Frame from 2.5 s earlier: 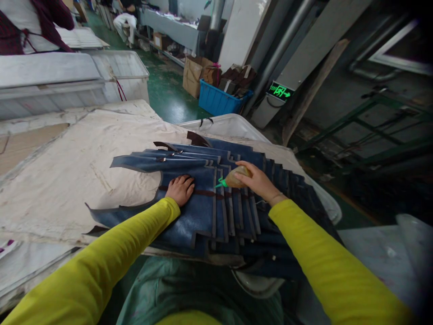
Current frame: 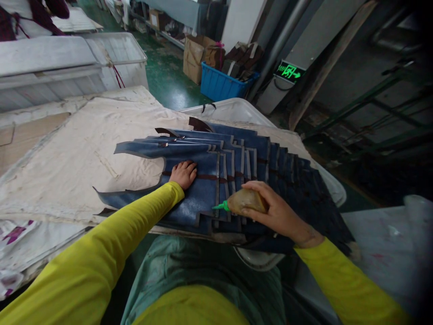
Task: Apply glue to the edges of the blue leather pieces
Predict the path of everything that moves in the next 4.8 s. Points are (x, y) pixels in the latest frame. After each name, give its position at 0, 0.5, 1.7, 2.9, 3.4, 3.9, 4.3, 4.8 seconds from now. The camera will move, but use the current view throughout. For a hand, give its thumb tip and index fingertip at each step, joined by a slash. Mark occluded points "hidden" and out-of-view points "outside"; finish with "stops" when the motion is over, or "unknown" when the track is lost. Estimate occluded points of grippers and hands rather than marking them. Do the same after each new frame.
amber glue squeeze bottle with green nozzle: (244, 202) (240, 184) (236, 162) (243, 159) (246, 148) (248, 161) (249, 163) (251, 170)
right hand: (244, 210)/(242, 188) (239, 191)/(240, 173) (234, 165)/(237, 152) (245, 155)/(245, 147) (246, 150)/(249, 138) (248, 159)/(248, 148) (250, 161)/(250, 149) (253, 168)/(252, 156)

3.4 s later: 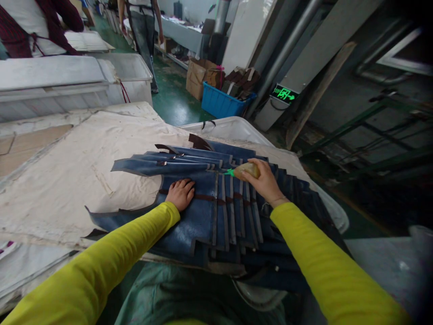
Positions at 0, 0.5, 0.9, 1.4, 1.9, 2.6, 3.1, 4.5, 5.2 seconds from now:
amber glue squeeze bottle with green nozzle: (244, 171) (247, 185) (248, 187) (250, 195) (254, 212) (261, 243) (259, 240) (250, 202) (243, 181)
right hand: (244, 173)/(248, 162) (247, 183)/(247, 171) (249, 185)/(248, 172) (252, 193)/(251, 179) (257, 211)/(253, 195) (266, 243)/(260, 223) (260, 247)/(261, 226) (249, 206)/(252, 193) (242, 184)/(245, 173)

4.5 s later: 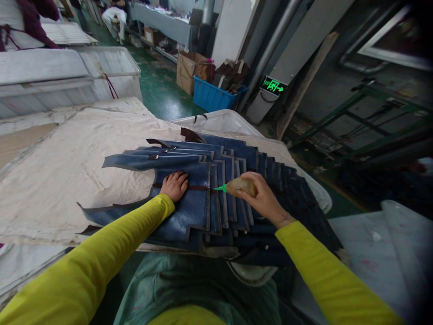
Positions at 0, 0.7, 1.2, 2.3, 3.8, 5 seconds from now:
amber glue squeeze bottle with green nozzle: (239, 187) (233, 169) (232, 164) (244, 164) (252, 196) (256, 219)
right hand: (239, 191)/(241, 178) (232, 172)/(234, 161) (232, 166)/(234, 155) (244, 163)/(247, 152) (252, 194)/(249, 182) (257, 224)/(257, 205)

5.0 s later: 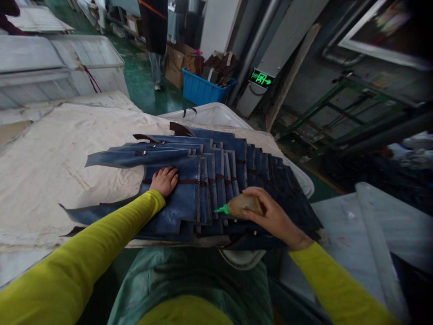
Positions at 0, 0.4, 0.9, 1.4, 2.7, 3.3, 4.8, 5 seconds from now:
amber glue squeeze bottle with green nozzle: (243, 207) (238, 189) (236, 182) (234, 174) (230, 154) (246, 145) (245, 165) (246, 169)
right hand: (244, 211)/(244, 193) (239, 193)/(241, 179) (236, 186)/(239, 173) (232, 177)/(235, 165) (229, 156)/(233, 146) (244, 146)/(253, 135) (246, 163)/(247, 153) (245, 167)/(246, 157)

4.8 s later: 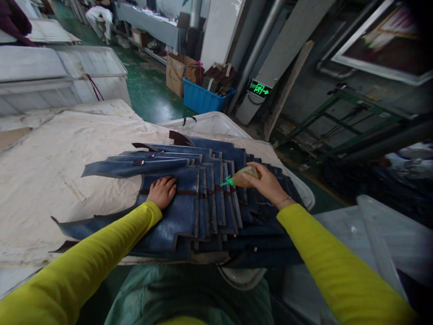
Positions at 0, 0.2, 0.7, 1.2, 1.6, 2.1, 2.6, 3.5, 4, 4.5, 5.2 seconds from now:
amber glue squeeze bottle with green nozzle: (244, 177) (245, 182) (246, 190) (251, 207) (255, 212) (251, 213) (251, 210) (245, 190) (241, 180) (241, 179) (239, 158)
right hand: (245, 176)/(246, 165) (245, 180)/(245, 169) (246, 189)/(246, 177) (252, 204)/(250, 190) (256, 211)/(254, 196) (251, 216)/(253, 199) (249, 212)/(251, 195) (243, 194)/(249, 180) (240, 182)/(245, 170) (240, 180)/(243, 167) (238, 161)/(243, 150)

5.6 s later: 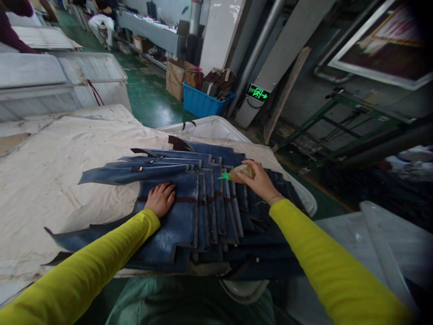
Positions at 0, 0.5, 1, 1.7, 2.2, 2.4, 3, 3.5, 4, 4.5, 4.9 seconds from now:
amber glue squeeze bottle with green nozzle: (239, 173) (246, 166) (248, 180) (252, 190) (256, 198) (255, 195) (261, 209) (269, 229) (272, 237) (262, 219) (269, 231)
right hand: (239, 174)/(242, 163) (245, 167)/(250, 156) (247, 179)/(248, 168) (251, 187)/(253, 177) (255, 196)/(256, 184) (256, 196)/(257, 183) (262, 210)/(261, 195) (273, 231)/(268, 212) (275, 243)/(273, 219) (263, 224)/(266, 207) (271, 234)/(269, 215)

